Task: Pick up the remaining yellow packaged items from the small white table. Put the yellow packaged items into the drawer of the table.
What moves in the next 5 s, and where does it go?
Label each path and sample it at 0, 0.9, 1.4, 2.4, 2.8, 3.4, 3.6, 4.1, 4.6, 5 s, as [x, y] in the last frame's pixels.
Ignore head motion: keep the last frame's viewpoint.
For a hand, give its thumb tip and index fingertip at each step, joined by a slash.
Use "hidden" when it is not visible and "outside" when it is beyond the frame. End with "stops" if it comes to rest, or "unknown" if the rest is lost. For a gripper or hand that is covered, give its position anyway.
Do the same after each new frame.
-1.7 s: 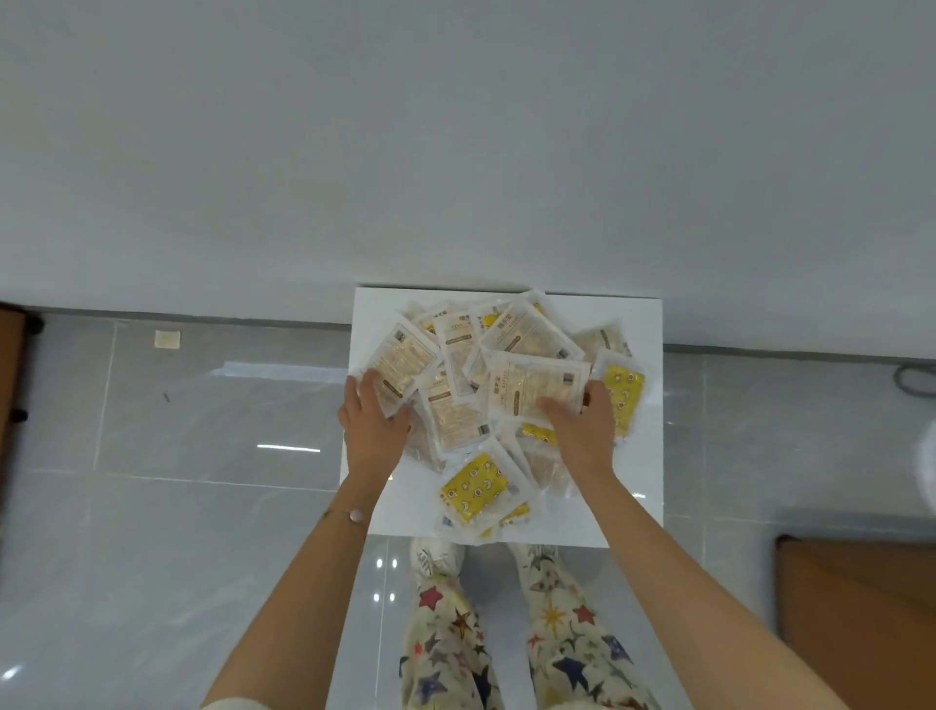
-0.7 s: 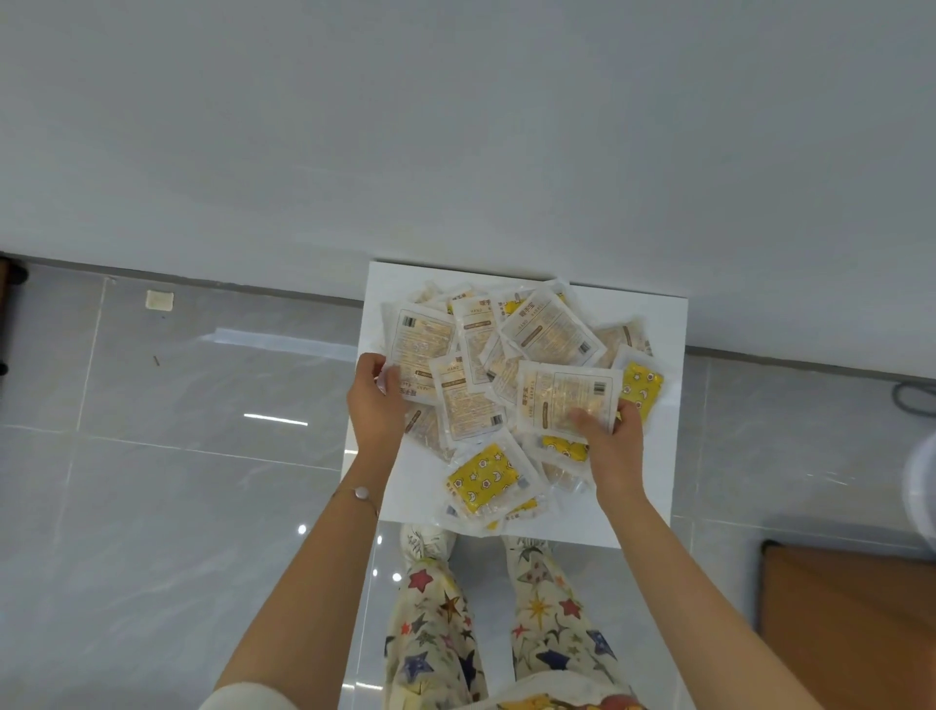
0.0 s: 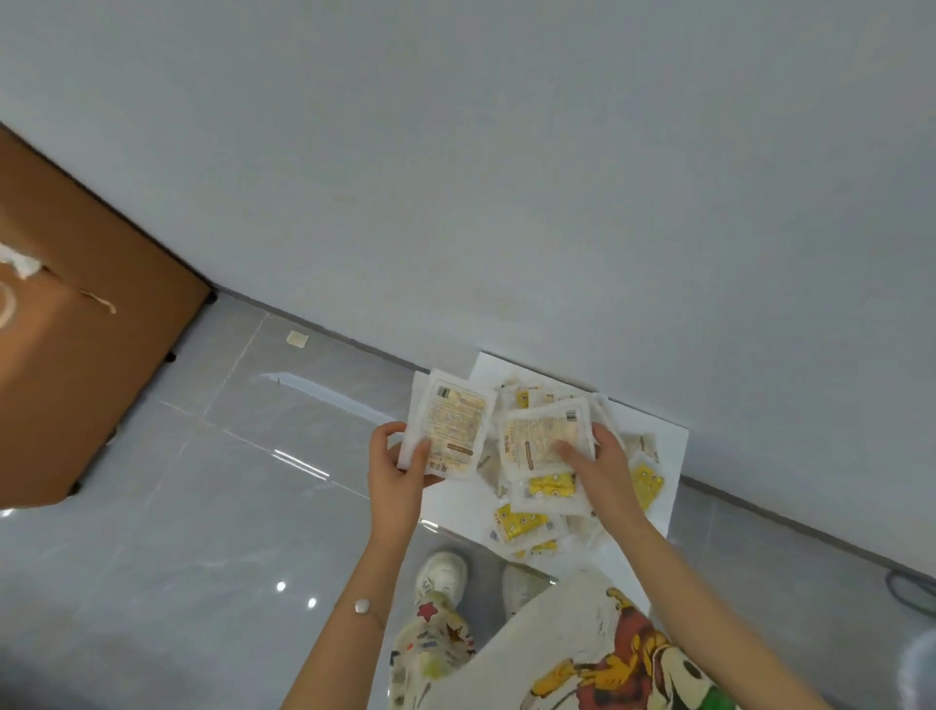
bunch of white packets with printed backs: [450, 425] outside outside outside outside outside outside hidden hidden hidden
bunch of white and yellow packets: [548, 451] outside outside outside outside outside outside hidden hidden hidden
left hand: [425, 441]/[410, 433] outside outside outside outside outside outside outside outside outside
right hand: [556, 441]/[565, 426] outside outside outside outside outside outside outside outside outside

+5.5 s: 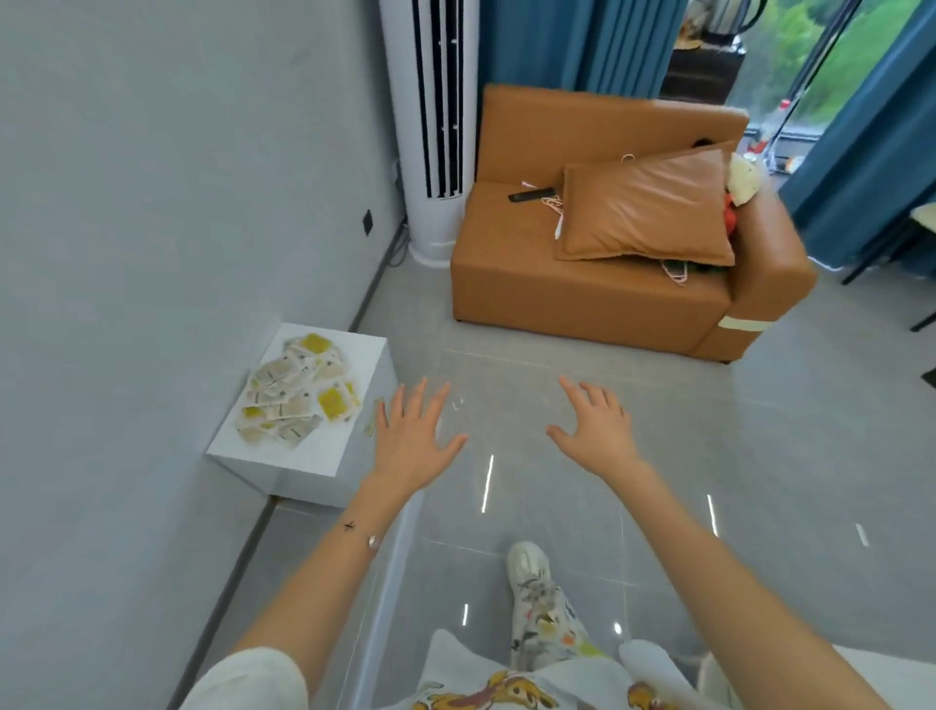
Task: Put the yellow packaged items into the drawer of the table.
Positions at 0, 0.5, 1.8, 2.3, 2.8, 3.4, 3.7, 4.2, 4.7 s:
bunch of yellow patterned packets: hidden hidden [330, 398] [337, 403] [321, 383] [233, 354] [196, 429] outside outside
bunch of white packets with printed backs: hidden hidden [323, 366] [328, 368] [321, 348] [252, 299] [185, 348] [127, 611] outside
left hand: [465, 430]/[443, 380] [397, 327]/[362, 313] [337, 393]/[314, 417] [352, 397]/[338, 426] [329, 393]/[330, 396] [237, 365]/[227, 379] [210, 444]/[196, 460] outside outside
right hand: [549, 424]/[566, 373] [455, 302]/[448, 264] [330, 364]/[317, 348] [334, 363]/[335, 358] [326, 343]/[326, 341] [253, 288]/[240, 280] [183, 330]/[159, 326] [112, 589]/[73, 592] outside

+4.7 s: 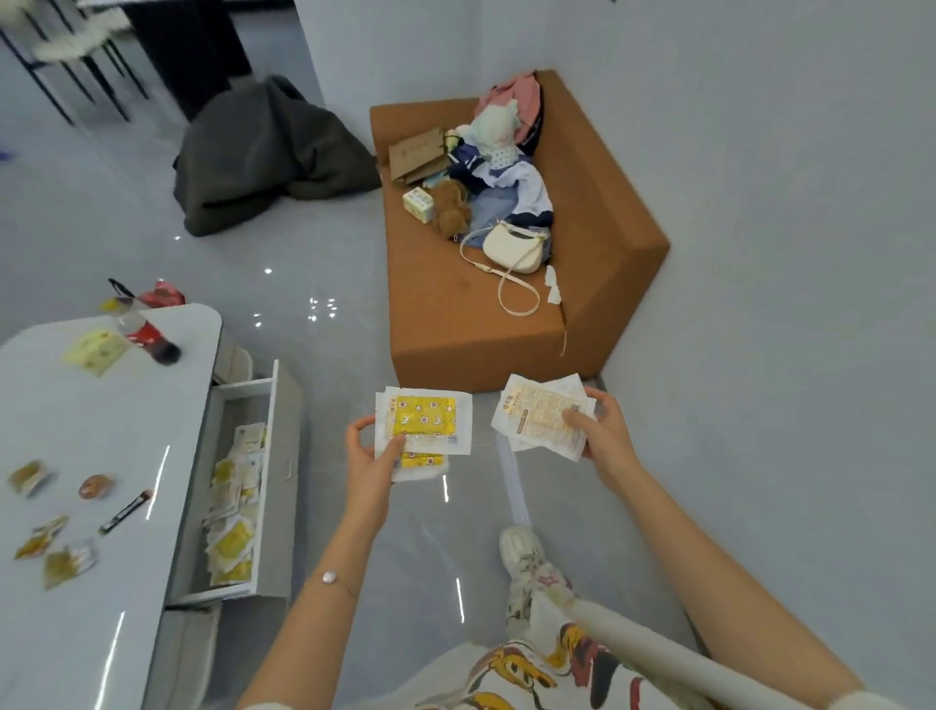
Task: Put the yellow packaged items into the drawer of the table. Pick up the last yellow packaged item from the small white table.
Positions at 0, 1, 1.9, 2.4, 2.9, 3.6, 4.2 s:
bunch of yellow patterned packets: [424, 425] [233, 421] [197, 499] [232, 517] [221, 513] [221, 513] hidden
bunch of white packets with printed backs: [544, 416] [294, 328] [213, 412] [242, 467] [233, 463] [233, 463] hidden
left hand: [406, 437]/[381, 418] [225, 441]/[196, 445] [204, 505]/[193, 525] [242, 523]/[234, 535] [139, 499]/[110, 525] outside outside
right hand: [564, 412]/[579, 391] [305, 317]/[302, 303] [223, 404]/[222, 401] [249, 459]/[247, 455] [160, 417]/[146, 413] outside outside

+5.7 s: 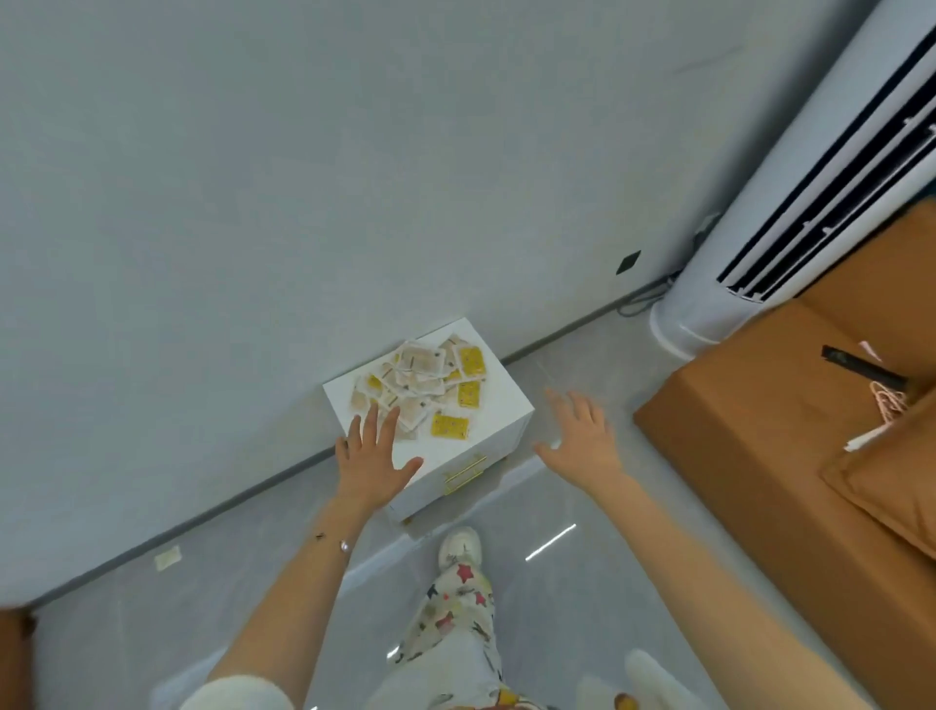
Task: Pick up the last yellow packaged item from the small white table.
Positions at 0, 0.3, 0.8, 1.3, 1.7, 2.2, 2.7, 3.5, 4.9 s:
bunch of yellow patterned packets: hidden hidden [367, 390] [367, 390] [370, 384] [359, 388] [342, 404] [351, 390] outside
bunch of yellow patterned packets: [469, 360] [469, 360] [469, 360] [469, 360] [465, 370] [465, 370] [472, 355] [437, 336] outside
left hand: [422, 454]/[392, 405] [416, 394]/[385, 358] [422, 381]/[389, 374] [374, 389]/[344, 403] [376, 390]/[371, 398] [355, 395]/[348, 396] [337, 411]/[326, 413] [342, 396]/[329, 399] outside
right hand: [536, 439]/[552, 387] [515, 370]/[528, 331] [461, 364]/[467, 340] [473, 357]/[469, 336] [457, 366]/[465, 338] [461, 361]/[465, 350] [480, 344]/[479, 343] [443, 318]/[445, 306] outside

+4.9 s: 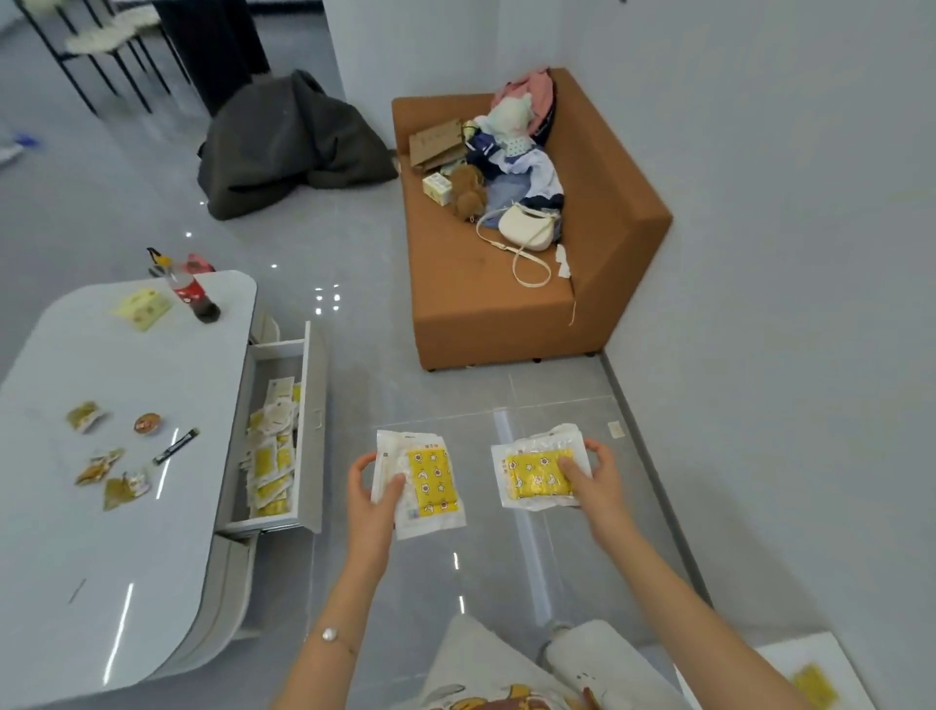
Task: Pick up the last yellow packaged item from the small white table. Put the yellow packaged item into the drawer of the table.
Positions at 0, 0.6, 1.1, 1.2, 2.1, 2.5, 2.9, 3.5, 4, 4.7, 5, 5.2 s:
bunch of yellow patterned packets: [423, 482] [368, 374] [326, 350] [308, 349] [222, 388] [263, 452] [270, 462] [260, 480] [260, 480] hidden hidden hidden
bunch of yellow patterned packets: [541, 471] [458, 348] [378, 305] [350, 302] [251, 336] [279, 390] [286, 416] [242, 444] [242, 444] hidden hidden hidden
left hand: [403, 476]/[383, 456] [350, 379]/[324, 369] [310, 361]/[286, 362] [292, 360]/[268, 365] [218, 400]/[205, 412] [263, 457]/[257, 474] [272, 469]/[262, 485] [174, 425]/[157, 463] [173, 401]/[140, 481] [511, 635]/outside [634, 699]/outside outside
right hand: [560, 461]/[575, 443] [469, 329]/[474, 318] [381, 284]/[384, 277] [354, 280]/[356, 272] [241, 317]/[236, 312] [270, 377]/[267, 374] [281, 399]/[275, 396] [182, 393]/[151, 398] [104, 383]/[32, 402] [366, 674]/outside outside outside

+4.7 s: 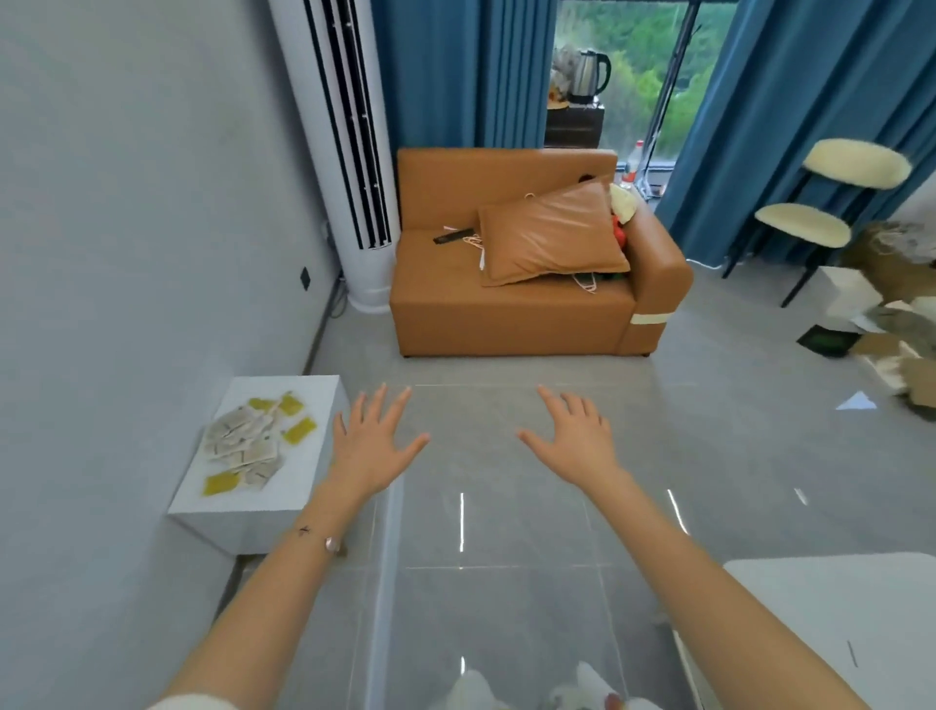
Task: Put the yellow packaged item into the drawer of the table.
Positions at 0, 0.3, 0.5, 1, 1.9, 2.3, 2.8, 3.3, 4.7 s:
pair of yellow and white packets: [222, 482] [222, 482] [222, 482] [222, 482] [222, 482] [222, 482] [244, 472] [252, 467] [253, 482]
left hand: [429, 432]/[407, 387] [367, 401]/[346, 371] [355, 371]/[324, 358] [299, 371]/[257, 386] [245, 445]/[226, 464] [242, 482]/[221, 498] [257, 480]/[240, 486] [261, 465]/[258, 478] [267, 483]/[259, 494]
right hand: [521, 427]/[546, 383] [455, 380]/[471, 345] [432, 351]/[442, 321] [359, 323]/[357, 304] [279, 392]/[284, 380] [263, 406]/[266, 392] [274, 408]/[271, 403] [262, 407]/[272, 403] [290, 392]/[286, 383]

